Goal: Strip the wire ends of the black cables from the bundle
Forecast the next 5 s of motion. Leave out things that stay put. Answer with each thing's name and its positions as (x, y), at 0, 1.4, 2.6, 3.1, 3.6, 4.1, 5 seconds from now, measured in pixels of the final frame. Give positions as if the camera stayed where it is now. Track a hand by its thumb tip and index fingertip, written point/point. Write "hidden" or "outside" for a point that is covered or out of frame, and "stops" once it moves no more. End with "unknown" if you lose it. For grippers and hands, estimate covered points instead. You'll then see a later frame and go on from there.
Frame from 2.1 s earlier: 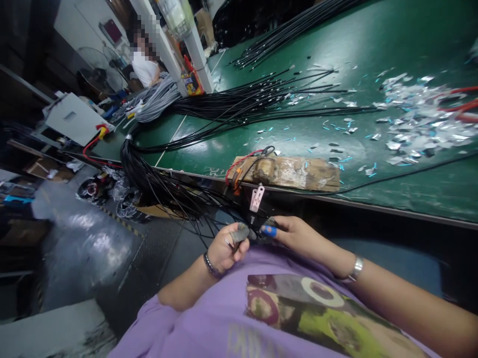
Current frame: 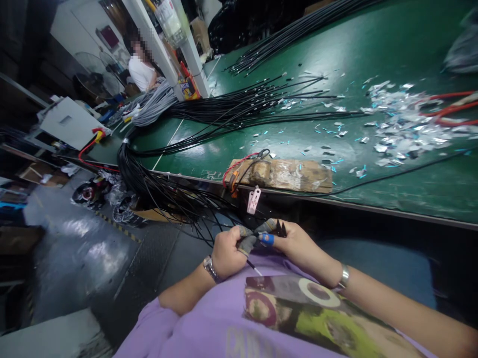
left hand: (253, 237)/(251, 243) (252, 232)/(253, 239) (262, 241)/(254, 246) (264, 235)/(250, 241) (256, 234)/(250, 242) (258, 237)/(251, 240) (260, 241)/(250, 244)
right hand: (256, 235)/(262, 237) (259, 233)/(264, 229) (261, 229)/(273, 236) (261, 236)/(259, 236) (259, 235)/(265, 240) (260, 237)/(264, 236) (257, 236)/(258, 229)

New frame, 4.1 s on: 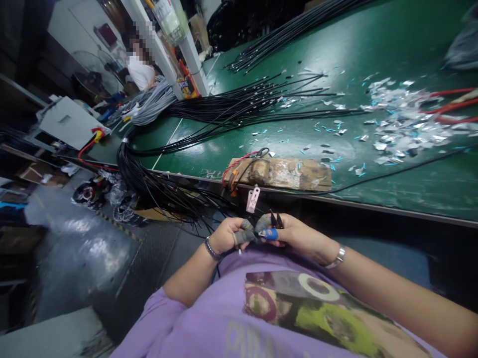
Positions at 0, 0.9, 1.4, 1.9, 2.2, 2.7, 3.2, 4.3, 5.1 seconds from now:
left hand: (257, 236)/(251, 239) (259, 239)/(250, 242) (257, 236)/(249, 241) (263, 242)/(251, 243) (258, 237)/(248, 241) (261, 237)/(251, 241) (268, 245)/(255, 247) (254, 243)/(249, 249) (258, 242)/(248, 249)
right hand: (260, 236)/(264, 235) (256, 235)/(257, 228) (265, 227)/(262, 225) (258, 227)/(270, 231) (265, 234)/(258, 219) (262, 235)/(262, 230) (266, 238)/(267, 235) (281, 236)/(277, 237) (278, 236)/(276, 239)

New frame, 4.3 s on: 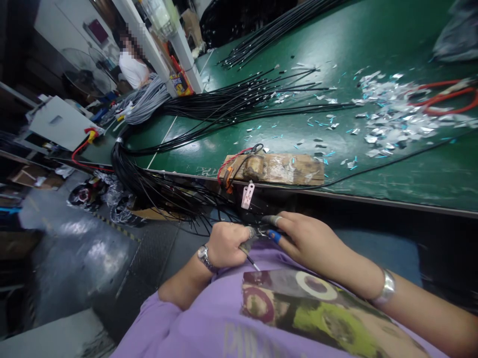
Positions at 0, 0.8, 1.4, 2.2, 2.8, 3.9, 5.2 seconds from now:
black cable with stripped ends: (255, 234) (256, 232) (255, 232) (256, 232) (253, 232) (253, 230) (231, 222)
left hand: (250, 239)/(245, 246) (253, 238)/(244, 246) (251, 237)/(246, 245) (254, 237)/(249, 243) (258, 238)/(250, 240) (255, 232)/(250, 236) (232, 221)/(235, 224)
right hand: (276, 231)/(272, 233) (273, 231)/(271, 234) (272, 231)/(270, 235) (272, 230)/(264, 229) (260, 225)/(254, 216) (259, 229)/(255, 218) (257, 189)/(259, 210)

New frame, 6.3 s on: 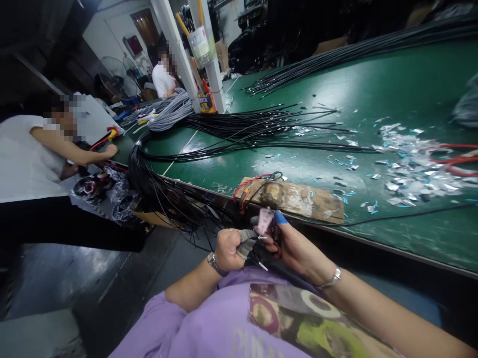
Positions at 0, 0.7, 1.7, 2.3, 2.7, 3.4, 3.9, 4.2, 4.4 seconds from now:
black cable with stripped ends: (252, 244) (250, 250) (268, 263) (267, 254) (253, 246) (261, 251) stops
small black thread snips: hidden (268, 242) (283, 250) (289, 249) hidden hidden hidden hidden hidden
left hand: (254, 243)/(251, 246) (252, 247)/(246, 257) (279, 263)/(264, 271) (269, 255)/(261, 261) (250, 237)/(254, 248) (255, 250)/(255, 253) (254, 253)/(257, 252) (259, 248)/(261, 247) (261, 245)/(257, 253)
right hand: (268, 212)/(265, 232) (256, 251)/(257, 246) (267, 251)/(277, 262) (271, 249)/(281, 261) (265, 253)/(269, 261) (272, 255)/(263, 258) (269, 256)/(260, 260) (271, 253)/(264, 261) (270, 253)/(266, 263)

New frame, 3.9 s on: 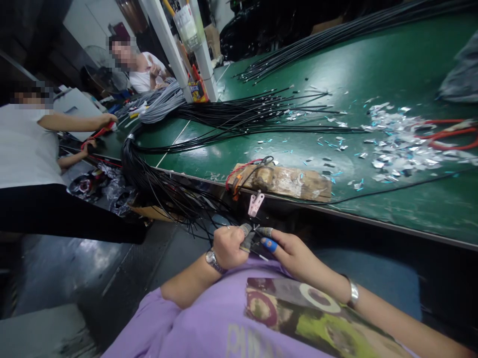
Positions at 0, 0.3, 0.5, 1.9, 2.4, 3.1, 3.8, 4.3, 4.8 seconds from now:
left hand: (247, 237)/(250, 236) (251, 231)/(253, 231) (253, 228)/(249, 237) (253, 235)/(245, 240) (266, 242)/(250, 243) (255, 232)/(247, 239) (260, 247)/(253, 248) (256, 232)/(249, 238) (256, 236)/(254, 242)
right hand: (260, 237)/(252, 242) (262, 235)/(256, 243) (261, 235)/(258, 245) (259, 232)/(258, 232) (262, 235)/(259, 230) (271, 232)/(266, 229) (269, 239)/(259, 236) (267, 227)/(263, 230) (263, 232)/(262, 236)

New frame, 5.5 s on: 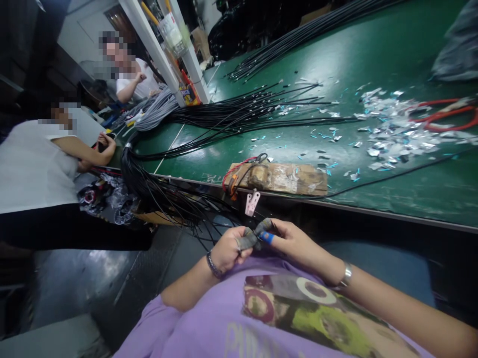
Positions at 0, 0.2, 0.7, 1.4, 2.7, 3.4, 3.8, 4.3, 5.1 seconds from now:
black cable with stripped ends: (255, 237) (256, 237) (254, 239) (254, 239) (256, 236) (260, 241) (261, 242) (263, 245) (259, 236)
left hand: (259, 236)/(251, 243) (260, 237)/(250, 244) (251, 239)/(247, 239) (253, 242)/(252, 240) (261, 233)/(253, 239) (266, 243)/(258, 246) (268, 250)/(263, 251) (269, 250)/(267, 252) (263, 236)/(253, 242)
right hand: (255, 236)/(261, 239) (257, 236)/(262, 241) (256, 234)/(252, 232) (259, 236)/(259, 237) (260, 231)/(262, 231) (267, 234)/(265, 230) (266, 239)/(268, 236) (273, 242)/(270, 239) (262, 222)/(265, 229)

